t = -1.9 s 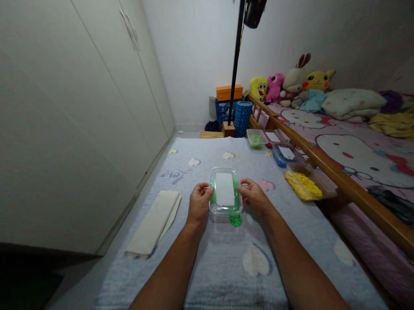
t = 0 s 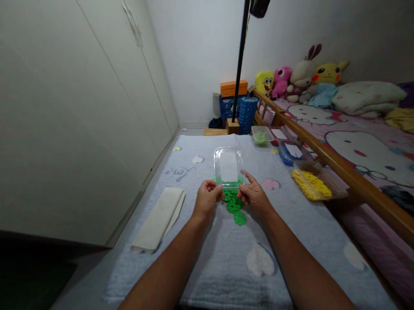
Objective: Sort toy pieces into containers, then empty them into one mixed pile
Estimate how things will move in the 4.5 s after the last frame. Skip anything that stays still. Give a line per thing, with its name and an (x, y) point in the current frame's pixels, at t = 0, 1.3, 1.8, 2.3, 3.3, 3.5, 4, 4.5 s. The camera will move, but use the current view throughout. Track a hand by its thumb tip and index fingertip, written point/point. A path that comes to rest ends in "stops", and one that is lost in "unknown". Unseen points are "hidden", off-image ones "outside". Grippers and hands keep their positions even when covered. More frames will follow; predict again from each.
clear plastic box with labelled lid: (228, 168) (185, 146) (183, 145) (184, 140) stops
clear plastic container: (317, 182) (317, 182) (317, 182) (317, 182) (317, 182) (323, 179) (313, 177) (265, 178)
plain clear plastic lid: (319, 177) (319, 177) (319, 177) (319, 177) (319, 177) (325, 175) (316, 174) (268, 175)
bunch of yellow snowflake pieces: (311, 185) (311, 185) (311, 185) (311, 185) (311, 185) (300, 176) (301, 177) (259, 180)
left hand: (224, 185)/(216, 185) (185, 152)/(183, 152) (180, 146)/(181, 149) (181, 139)/(182, 142) (221, 166)/(219, 164) (234, 180)/(232, 177) (241, 196)/(239, 192) (250, 208)/(248, 201)
right hand: (239, 184)/(241, 172) (246, 183)/(247, 176) (247, 183)/(247, 177) (247, 184)/(247, 179) (283, 175)/(282, 170) (298, 180)/(302, 175) (309, 181)/(305, 178) (258, 187)/(257, 182)

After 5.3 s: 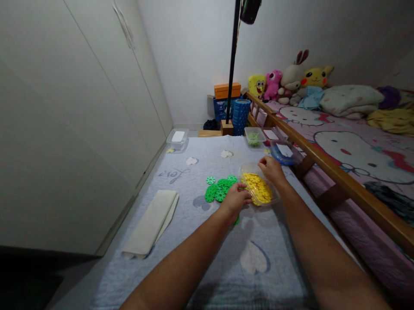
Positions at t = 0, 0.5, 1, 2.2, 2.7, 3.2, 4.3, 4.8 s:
clear plastic container: (259, 187) (261, 189) (259, 189) (228, 173) (216, 164) (228, 181) (234, 188) (236, 197)
plain clear plastic lid: (260, 183) (263, 180) (266, 169) (255, 195) (257, 183) (236, 187) (239, 186) (239, 195)
bunch of yellow snowflake pieces: (257, 189) (260, 192) (259, 192) (230, 186) (225, 184) stops
left hand: (253, 195)/(247, 188) (251, 187)/(247, 186) (254, 185)/(246, 184) (223, 180)/(225, 184) (214, 174)/(210, 174) (220, 180)/(215, 183) (221, 181)/(218, 185) (225, 187)/(221, 184)
right hand: (260, 164)/(259, 165) (265, 160)/(266, 161) (284, 154)/(288, 155) (266, 177)/(268, 172) (266, 172)/(268, 174) (245, 165)/(248, 167) (246, 171)/(246, 165) (244, 174)/(242, 168)

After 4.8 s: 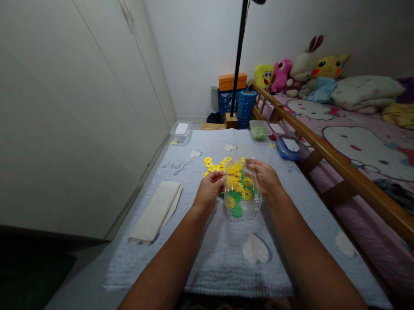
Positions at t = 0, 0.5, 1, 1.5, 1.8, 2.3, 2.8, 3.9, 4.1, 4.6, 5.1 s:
clear plastic container: (240, 189) (237, 185) (227, 177) (226, 173) (234, 163) (234, 162) (232, 162) (199, 131) (182, 123) stops
plain clear plastic lid: (243, 188) (239, 182) (227, 173) (226, 169) (234, 161) (234, 159) (232, 159) (199, 128) (182, 120) stops
left hand: (229, 179)/(225, 177) (225, 173)/(221, 173) (216, 172)/(209, 168) (217, 170)/(210, 169) (229, 187)/(219, 181) (224, 181)/(218, 183) (223, 180)/(215, 184) (193, 146)/(187, 145) (178, 131)/(173, 130) (176, 125)/(171, 124) (175, 127)/(172, 127)
right hand: (249, 167)/(247, 161) (246, 165)/(243, 159) (239, 175)/(243, 176) (239, 180)/(246, 181) (243, 175)/(250, 178) (242, 176)/(250, 179) (241, 177)/(248, 179) (252, 166)/(256, 164) (257, 169)/(260, 167) (256, 170)/(257, 169) (255, 171)/(256, 169)

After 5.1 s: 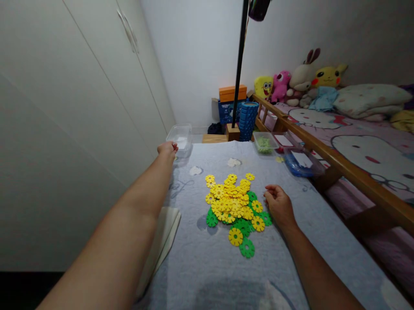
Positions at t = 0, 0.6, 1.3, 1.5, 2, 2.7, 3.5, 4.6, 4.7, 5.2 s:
clear plastic container: (301, 165) (301, 165) (301, 165) (295, 171) (263, 189) (260, 190) (235, 172) (218, 176) (220, 179) (230, 192)
clear lid with white label: (303, 159) (303, 159) (304, 160) (297, 165) (265, 182) (299, 175) hidden (271, 175) (268, 178) (244, 189)
bunch of yellow snowflake pieces: (230, 201) (230, 201) (230, 201) (236, 200) (237, 206) (244, 235) stops
bunch of blue snowflake pieces: (298, 167) (298, 167) (294, 164) (289, 172) (259, 188) (260, 190) (235, 175) (239, 198) stops
left hand: (175, 142)/(171, 142) (211, 168)/(207, 164) (224, 204)/(222, 196) (232, 211)/(227, 196) (235, 214)/(229, 197) (257, 192)/(250, 195) (225, 182)/(222, 187) (215, 192)/(212, 200) unknown
right hand: (265, 192)/(265, 189) (266, 193)/(266, 189) (300, 168)/(303, 169) (294, 175)/(298, 176) (268, 197)/(272, 201) (296, 188)/(298, 192) unknown

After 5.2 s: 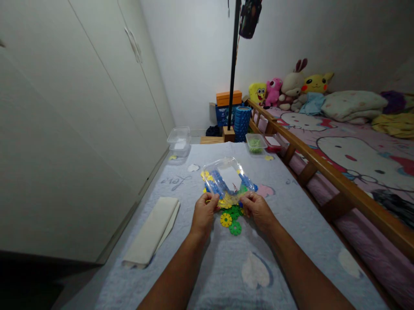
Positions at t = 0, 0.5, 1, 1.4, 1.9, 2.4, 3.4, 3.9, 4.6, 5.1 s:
clear plastic container: (220, 181) (221, 185) (223, 189) (223, 188) (223, 188) (212, 179) (171, 167) stops
clear lid with white label: (232, 178) (224, 183) (224, 185) (223, 185) (223, 186) (212, 176) (171, 163) stops
bunch of blue snowflake pieces: (225, 184) (225, 184) (225, 184) (225, 184) (225, 184) (225, 184) (225, 184) (225, 184) (226, 184) (237, 183)
left hand: (220, 193)/(216, 203) (220, 195)/(217, 205) (216, 197)/(215, 207) (220, 207)/(214, 209) (215, 205)/(210, 209) (199, 194)/(195, 199) (160, 172)/(157, 173) (159, 170)/(154, 171) (214, 201)/(204, 183) (239, 203)/(232, 184)
right hand: (239, 197)/(244, 204) (236, 199)/(241, 212) (241, 197)/(245, 205) (241, 196)/(246, 205) (237, 200)/(244, 211) (240, 198)/(238, 202) (246, 195)/(247, 194) (247, 195)/(248, 194) (257, 192)/(258, 188) (250, 197)/(251, 190)

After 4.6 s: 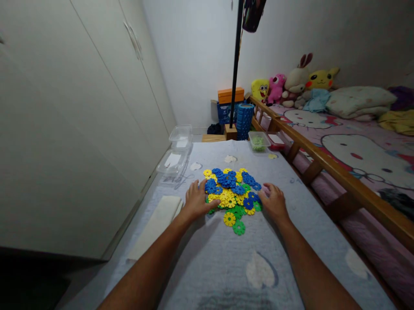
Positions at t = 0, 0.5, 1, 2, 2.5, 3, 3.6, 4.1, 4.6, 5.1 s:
clear box of light green pieces: (259, 141) (259, 141) (259, 141) (254, 144) (255, 166) (256, 166) (246, 171) (227, 184) (224, 186) (225, 187)
bunch of yellow snowflake pieces: (228, 197) (237, 201) stops
bunch of blue snowflake pieces: (230, 183) (240, 182) (236, 182) (232, 184) stops
left hand: (217, 200)/(207, 181) (242, 202)/(236, 183) (221, 184)/(219, 178) (218, 187)/(218, 183) (218, 186)/(218, 183) (213, 184)/(213, 181) (218, 186)/(215, 181) (235, 205)/(213, 178) (225, 203)/(212, 182) (227, 201)/(215, 183)
right hand: (260, 191)/(261, 186) (253, 196)/(254, 189) (258, 183)/(256, 182) (254, 150)/(256, 148) (260, 178)/(261, 175) (249, 171)/(261, 163) (251, 175)/(255, 168) (233, 192)/(235, 183) (230, 198)/(232, 198) (232, 196)/(233, 201)

